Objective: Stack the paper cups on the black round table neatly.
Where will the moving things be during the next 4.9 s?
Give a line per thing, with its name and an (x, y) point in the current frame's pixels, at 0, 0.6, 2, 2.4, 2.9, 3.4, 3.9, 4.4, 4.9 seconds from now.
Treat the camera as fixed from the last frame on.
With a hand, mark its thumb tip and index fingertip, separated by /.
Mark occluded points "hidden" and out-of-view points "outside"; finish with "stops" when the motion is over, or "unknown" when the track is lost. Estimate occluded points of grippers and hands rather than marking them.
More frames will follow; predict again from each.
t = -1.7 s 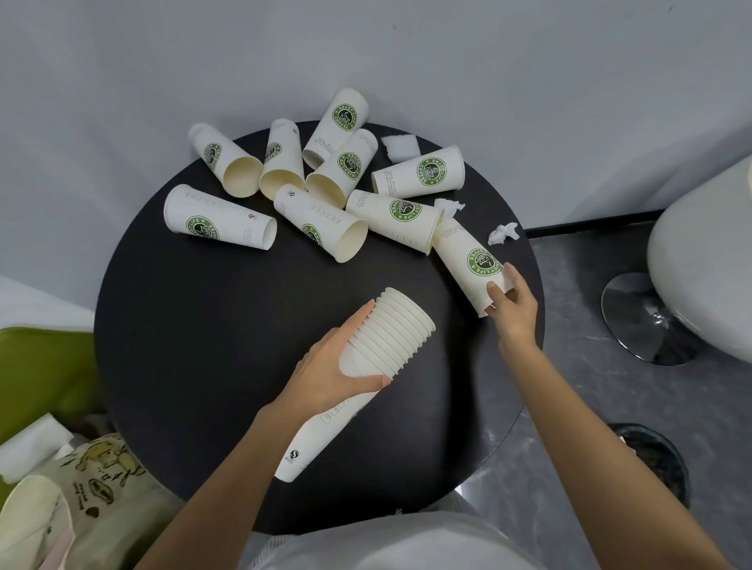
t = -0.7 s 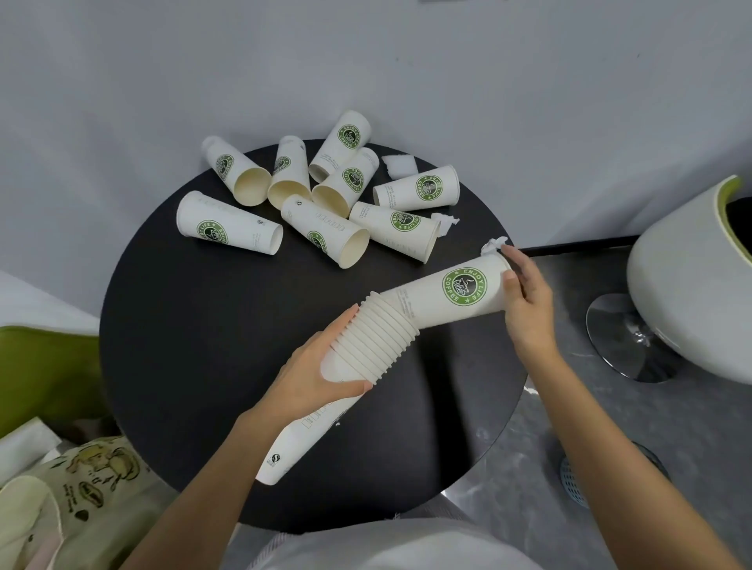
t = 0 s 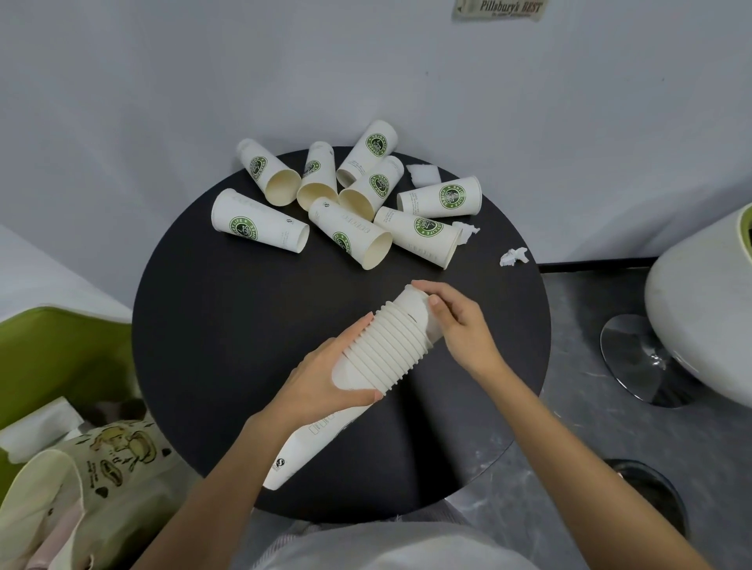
stack of white paper cups: (347, 390) (346, 380) (310, 342) (303, 349) (299, 365) (302, 377) (308, 372) (331, 355) (336, 338)
white paper cup with green logo: (417, 311) (397, 302) hidden hidden hidden hidden hidden hidden hidden
white paper cup with green logo: (350, 233) (350, 233) (344, 229) (355, 235) (394, 259) (361, 285) (357, 289) (373, 278) hidden
left hand: (386, 393)/(372, 310) (381, 378)/(368, 300) (337, 331)/(314, 275) (331, 338)/(307, 279) (329, 360)/(308, 290) (334, 374)/(314, 298) (338, 370)/(318, 294) (363, 351)/(340, 277) (366, 331)/(342, 268)
right hand: (430, 298)/(412, 285) (405, 296)/(386, 284) (367, 246)/(371, 228) (391, 244)/(389, 221) (440, 233)/(429, 215) (375, 271)/(354, 263) (362, 283)/(345, 273) (379, 274)/(366, 261) (461, 248)/(460, 234)

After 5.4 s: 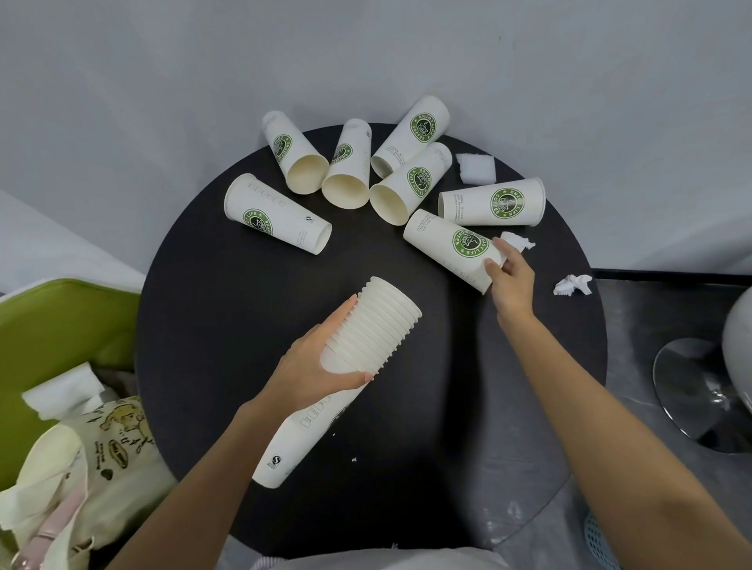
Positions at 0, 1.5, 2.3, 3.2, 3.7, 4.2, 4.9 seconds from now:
stack of white paper cups: (340, 380) (313, 417) (280, 412) (195, 339) (182, 326) (185, 333) (239, 354)
white paper cup with green logo: (456, 249) (386, 319) (333, 313) hidden hidden hidden hidden
white paper cup with green logo: (277, 214) (277, 214) (277, 214) (277, 214) (272, 219) (282, 227) (326, 202)
left hand: (375, 375)/(354, 293) (347, 418)/(333, 322) (316, 410)/(297, 315) (229, 321)/(195, 256) (209, 308)/(183, 253) (214, 317)/(184, 257) (272, 353)/(247, 270)
right hand: (485, 265)/(488, 240) (395, 301)/(375, 288) (338, 307)/(326, 289) (259, 216)/(253, 193) (240, 227)/(233, 177) (244, 229)/(244, 172) (296, 190)/(340, 142)

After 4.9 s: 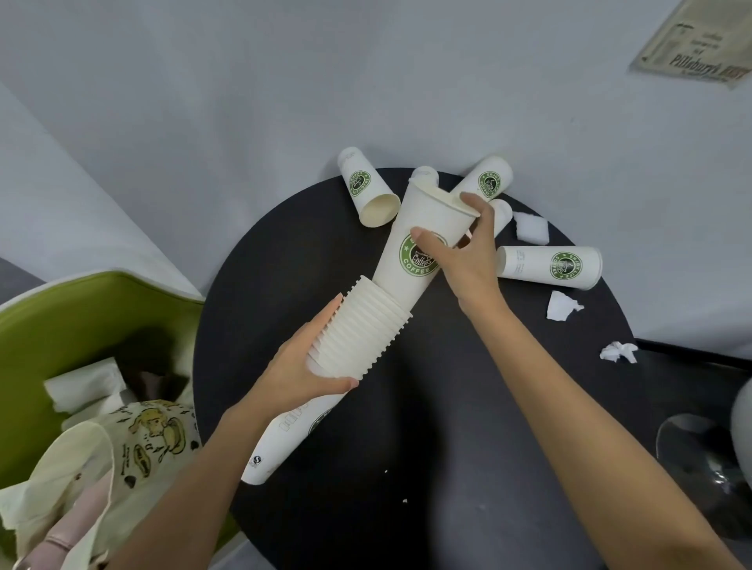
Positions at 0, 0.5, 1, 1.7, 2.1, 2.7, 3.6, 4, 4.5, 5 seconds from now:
stack of white paper cups: (328, 378) (351, 389) (359, 394) (338, 374) (309, 338) (295, 313) (287, 329) (300, 345) (320, 355) (331, 364)
white paper cup with green logo: (421, 244) (430, 280) (421, 291) (389, 280) hidden hidden hidden hidden hidden hidden
white paper cup with green logo: (368, 187) (368, 187) (368, 187) (368, 187) (368, 187) (364, 183) (382, 202) (411, 227) (393, 248) (396, 264)
left hand: (361, 383)/(341, 297) (386, 399)/(365, 303) (394, 406)/(372, 308) (382, 371)/(349, 283) (341, 329)/(310, 260) (325, 305)/(294, 246) (318, 323)/(288, 254) (334, 344)/(311, 267) (357, 353)/(333, 273) (367, 360)/(346, 282)
right hand: (412, 233)/(456, 196) (420, 290)/(449, 271) (429, 305)/(427, 274) (397, 280)/(389, 263) (382, 239)/(387, 216) (359, 203)/(370, 183) (424, 201)/(410, 182) (464, 198)/(442, 177) (406, 241)/(383, 224) (399, 259)/(379, 244)

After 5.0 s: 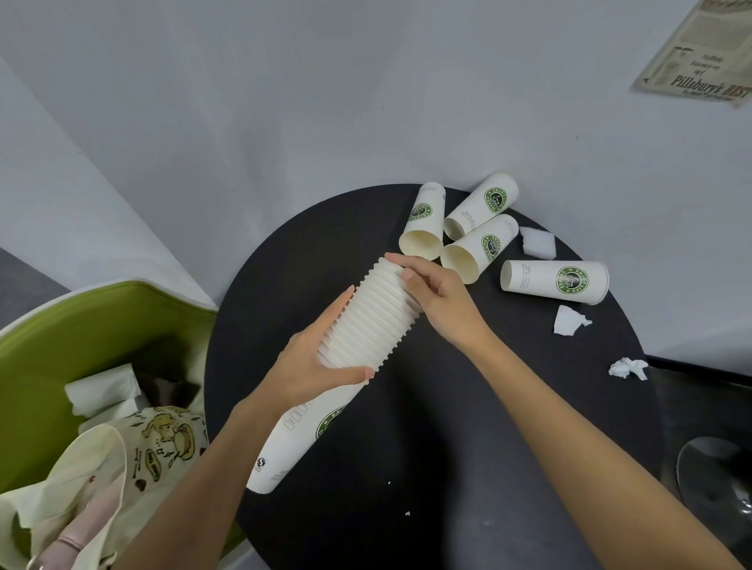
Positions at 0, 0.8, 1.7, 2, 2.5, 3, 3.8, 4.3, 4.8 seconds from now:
stack of white paper cups: (336, 374) (339, 355) (330, 336) (322, 340) (317, 355) (329, 373) (351, 381) (361, 370) (359, 357)
white paper cup with green logo: (424, 220) (424, 220) (420, 215) (400, 219) (421, 215) (453, 264) (426, 293) (433, 288) hidden
left hand: (372, 371)/(352, 294) (373, 345)/(348, 276) (358, 328)/(336, 272) (351, 333)/(326, 272) (349, 346)/(325, 279) (364, 373)/(349, 297) (387, 380)/(371, 303) (401, 364)/(387, 286) (394, 354)/(380, 284)
right hand: (404, 273)/(385, 258) (421, 250)/(407, 235) (411, 239)/(425, 224) (405, 237)/(409, 223) (468, 240)/(462, 227) (503, 241)/(487, 217) (428, 287)/(412, 270) (445, 274)/(435, 261) (475, 264)/(489, 255)

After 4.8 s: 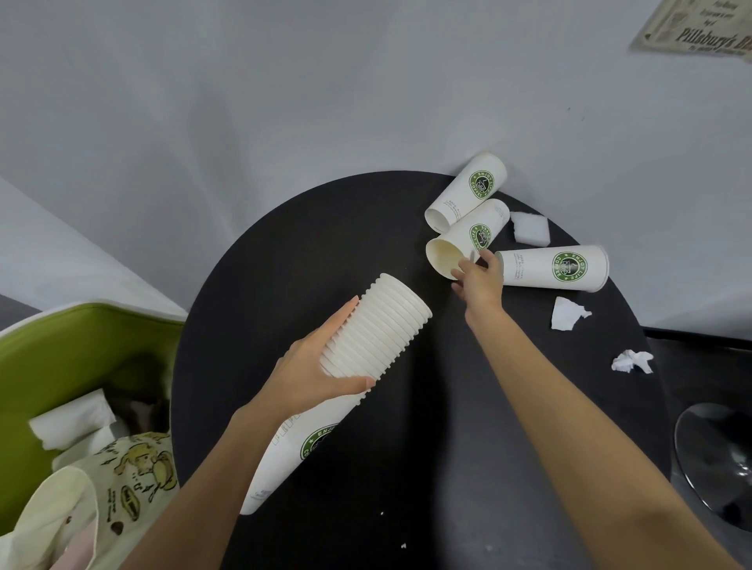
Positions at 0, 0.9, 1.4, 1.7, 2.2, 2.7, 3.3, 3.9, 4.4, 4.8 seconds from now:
stack of white paper cups: (335, 389) (338, 377) (332, 386) (314, 403) (313, 423) (326, 431) (352, 429) (374, 423) (414, 389) (430, 363)
white paper cup with green logo: (469, 237) (465, 235) (441, 254) (430, 249) (446, 263) (442, 296) (447, 322) (478, 336) hidden hidden
left hand: (375, 383)/(355, 299) (371, 372)/(354, 300) (367, 379)/(348, 303) (353, 394)/(331, 311) (358, 413)/(330, 320) (369, 432)/(347, 329) (396, 434)/(368, 325) (424, 426)/(398, 315) (459, 385)/(440, 293) (469, 359)/(455, 278)
right hand: (463, 263)/(478, 250) (484, 275)/(433, 247) (442, 288)/(408, 241) (414, 283)/(417, 210) (466, 226)/(489, 184) (449, 262)/(448, 244) (442, 315)/(443, 275) (467, 321)/(462, 295) (540, 291)/(539, 267) (613, 275)/(609, 260)

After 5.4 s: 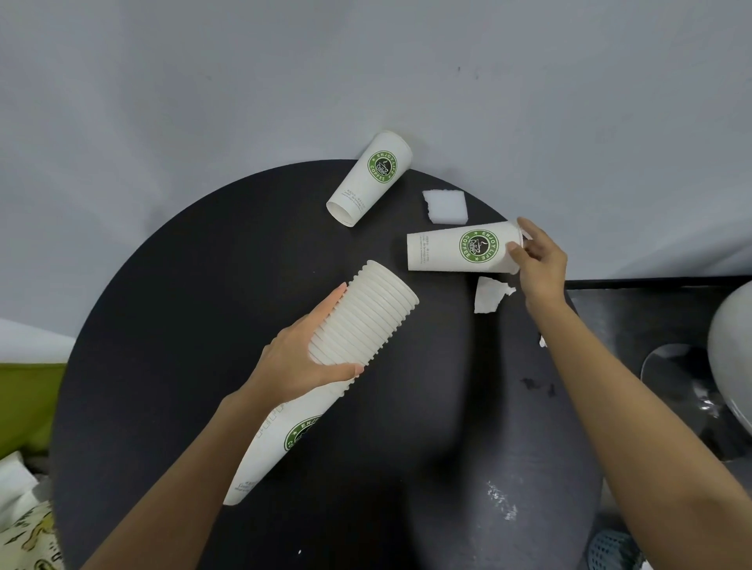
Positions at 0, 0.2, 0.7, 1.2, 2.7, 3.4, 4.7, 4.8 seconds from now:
stack of white paper cups: (322, 378) (312, 386) (300, 401) (292, 405) (279, 307) (287, 309) (224, 389) (221, 398)
white paper cup with green logo: (465, 248) (463, 250) (415, 263) (378, 274) hidden hidden hidden hidden
white paper cup with green logo: (370, 177) (370, 177) (370, 177) (370, 177) (370, 177) (367, 178) (308, 235) (294, 245)
left hand: (363, 367)/(341, 283) (355, 374)/(333, 288) (347, 392)/(324, 294) (340, 395)/(313, 294) (316, 287)/(297, 226) (322, 295)/(306, 229) (269, 379)/(242, 271) (267, 386)/(238, 275)
right hand: (510, 249)/(516, 222) (517, 243)/(519, 217) (448, 239)/(438, 214) (389, 277)/(371, 254) (406, 167)/(400, 155) (404, 161)/(397, 138) (343, 230)/(315, 207) (322, 243)/(301, 212)

